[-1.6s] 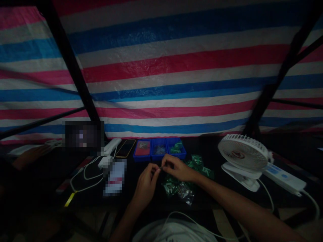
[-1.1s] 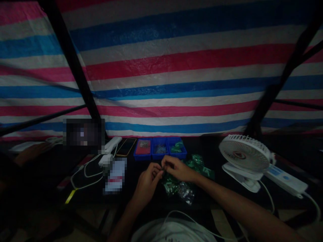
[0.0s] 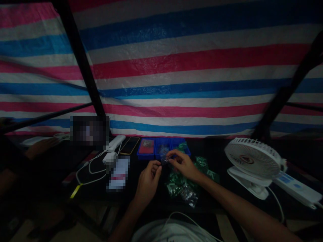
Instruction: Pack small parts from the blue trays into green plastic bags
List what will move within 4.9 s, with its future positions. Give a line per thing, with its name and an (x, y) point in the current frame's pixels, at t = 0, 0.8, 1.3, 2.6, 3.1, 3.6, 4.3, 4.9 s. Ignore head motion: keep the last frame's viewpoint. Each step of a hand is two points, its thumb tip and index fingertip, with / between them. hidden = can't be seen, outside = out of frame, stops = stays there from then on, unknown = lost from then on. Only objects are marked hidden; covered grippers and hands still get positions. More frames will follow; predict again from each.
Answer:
clear bag of dark parts: (165, 157) (164, 149) stops
bag of green parts: (173, 188) (173, 188) (172, 183) (162, 171) (164, 167) (165, 166) (163, 164) (165, 167)
left hand: (161, 167)/(161, 165) (161, 167)/(161, 165) (174, 191)/(176, 178) (158, 165)/(158, 168) (159, 167)/(162, 167) (159, 166)/(162, 162) (158, 166)/(156, 159) (159, 166)/(160, 166)
right hand: (169, 160)/(167, 157) (172, 154)/(168, 149) (172, 154)/(170, 153) (164, 171)/(165, 170) (166, 163)/(166, 163) (168, 160)/(165, 160) (166, 165)/(165, 154) (167, 162)/(167, 162)

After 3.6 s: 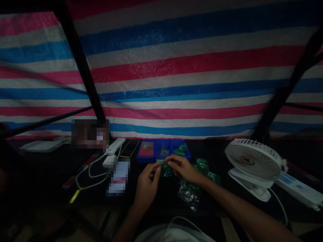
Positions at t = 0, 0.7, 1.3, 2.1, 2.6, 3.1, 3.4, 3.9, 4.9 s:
bag of green parts: (166, 169) (164, 167) (166, 170) (165, 167) (174, 154) (178, 151) stops
left hand: (160, 169)/(162, 165) (158, 169)/(156, 162) (159, 169)/(160, 169) (161, 171)/(163, 168) (161, 170)/(163, 168) (161, 170)/(163, 169) (162, 171)/(165, 169) (166, 179)/(169, 175) (160, 169)/(163, 168)
right hand: (168, 163)/(165, 162) (167, 168)/(166, 156) (168, 164)/(167, 165) (167, 165)/(170, 163) (175, 155)/(171, 154) (183, 150)/(178, 149) (177, 154)/(177, 156) (172, 159)/(171, 162) (166, 171)/(164, 161)

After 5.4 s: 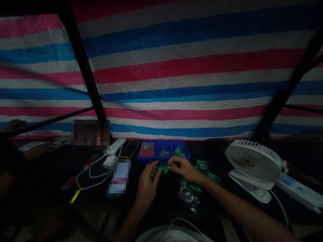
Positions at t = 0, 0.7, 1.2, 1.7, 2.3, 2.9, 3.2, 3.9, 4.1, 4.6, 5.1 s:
bag of green parts: (163, 168) (163, 167) (165, 167) (165, 165) (166, 164) (169, 161) (180, 150) stops
left hand: (160, 170)/(159, 163) (160, 170)/(161, 170) (161, 171)/(161, 168) (160, 169)/(161, 166) (159, 168)/(162, 165) (159, 169)/(161, 165) (160, 169)/(161, 166) (162, 170)/(165, 169) stops
right hand: (167, 168)/(170, 167) (169, 165)/(170, 168) (167, 169)/(167, 166) (170, 164)/(165, 163) (171, 163)/(166, 162) (170, 163)/(169, 153) (184, 149)/(182, 144) (173, 162)/(170, 162) (172, 167)/(169, 166) (172, 171)/(169, 171) (171, 167)/(170, 169)

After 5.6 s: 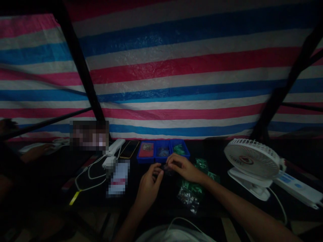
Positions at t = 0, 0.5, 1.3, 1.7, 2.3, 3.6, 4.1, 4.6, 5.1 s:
clear bag of dark parts: (167, 169) (165, 171) (164, 170) (166, 170) (165, 167) (166, 156) (163, 152) stops
clear bag of dark parts: hidden hidden hidden hidden hidden (170, 172) (170, 171) (165, 174) (163, 174)
left hand: (162, 171)/(162, 166) (161, 172)/(166, 170) (162, 172)/(162, 167) (162, 172)/(165, 171) (162, 172)/(161, 166) (161, 170)/(162, 172) (170, 184)/(175, 175) (163, 179)/(164, 171) (160, 178)/(164, 172)
right hand: (170, 165)/(169, 168) (168, 172)/(169, 170) (167, 171)/(165, 168) (168, 167)/(166, 169) (167, 171)/(164, 159) (171, 159)/(167, 154) (171, 158)/(168, 151) (170, 158)/(168, 156) (168, 176)/(164, 171)

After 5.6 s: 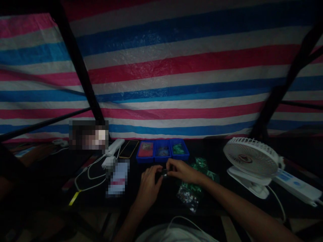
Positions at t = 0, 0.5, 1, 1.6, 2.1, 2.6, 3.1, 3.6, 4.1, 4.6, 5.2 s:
left hand: (160, 178)/(163, 169) (160, 173)/(163, 175) (160, 172)/(163, 172) (160, 171)/(163, 172) (160, 171)/(163, 171) (162, 173)/(158, 164) (162, 172)/(164, 173) (160, 171)/(161, 166) (159, 169)/(158, 164) (163, 172)/(164, 175) (161, 171)/(163, 173)
right hand: (167, 174)/(168, 171) (165, 170)/(166, 170) (167, 167)/(164, 167) (166, 171)/(162, 163) (165, 171)/(166, 170) (165, 171)/(167, 169) (165, 169)/(167, 169) (167, 164)/(165, 165) (169, 160)/(166, 164) (166, 169)/(168, 166) (166, 170)/(167, 167)

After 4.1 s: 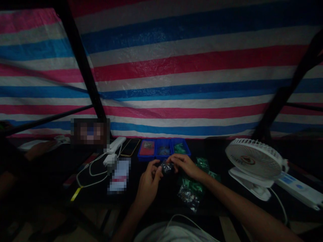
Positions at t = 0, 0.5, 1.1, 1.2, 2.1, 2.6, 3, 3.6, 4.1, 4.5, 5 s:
left hand: (161, 168)/(160, 163) (165, 171)/(166, 174) (163, 170)/(165, 172) (163, 170)/(165, 172) (163, 170)/(165, 171) (163, 170)/(165, 171) (162, 169)/(164, 170) (162, 169)/(165, 168) (162, 170)/(164, 170) (162, 170)/(160, 164) (161, 170)/(164, 171)
right hand: (171, 159)/(168, 163) (168, 168)/(170, 166) (168, 169)/(169, 166) (168, 169)/(169, 167) (168, 168)/(168, 169) (168, 168)/(170, 169) (169, 165)/(167, 165) (169, 162)/(167, 164) (168, 166)/(168, 165) (168, 166)/(167, 159) (169, 163)/(167, 165)

